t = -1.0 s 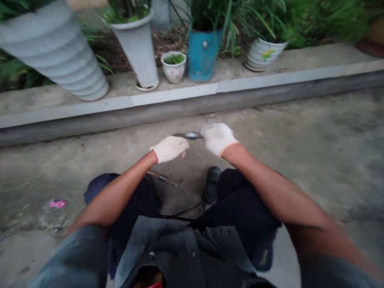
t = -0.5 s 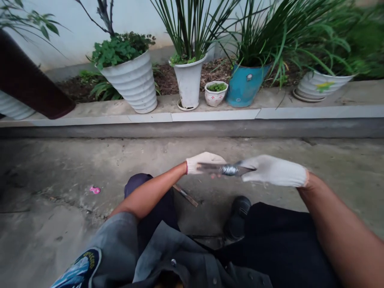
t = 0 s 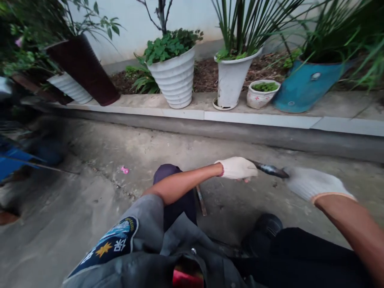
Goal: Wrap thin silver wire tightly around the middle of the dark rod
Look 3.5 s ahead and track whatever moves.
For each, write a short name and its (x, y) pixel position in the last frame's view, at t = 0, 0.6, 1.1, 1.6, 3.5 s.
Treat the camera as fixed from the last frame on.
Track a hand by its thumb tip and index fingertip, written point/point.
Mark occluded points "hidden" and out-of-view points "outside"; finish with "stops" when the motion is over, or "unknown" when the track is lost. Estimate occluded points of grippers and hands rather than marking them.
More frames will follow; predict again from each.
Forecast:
dark rod wrapped with silver wire: (263, 173) (264, 170) (264, 174) (266, 186) (270, 159)
left hand: (254, 172)/(249, 179) (260, 171)/(254, 174) (258, 173)/(253, 179) (257, 172)/(253, 178) (263, 170)/(261, 179)

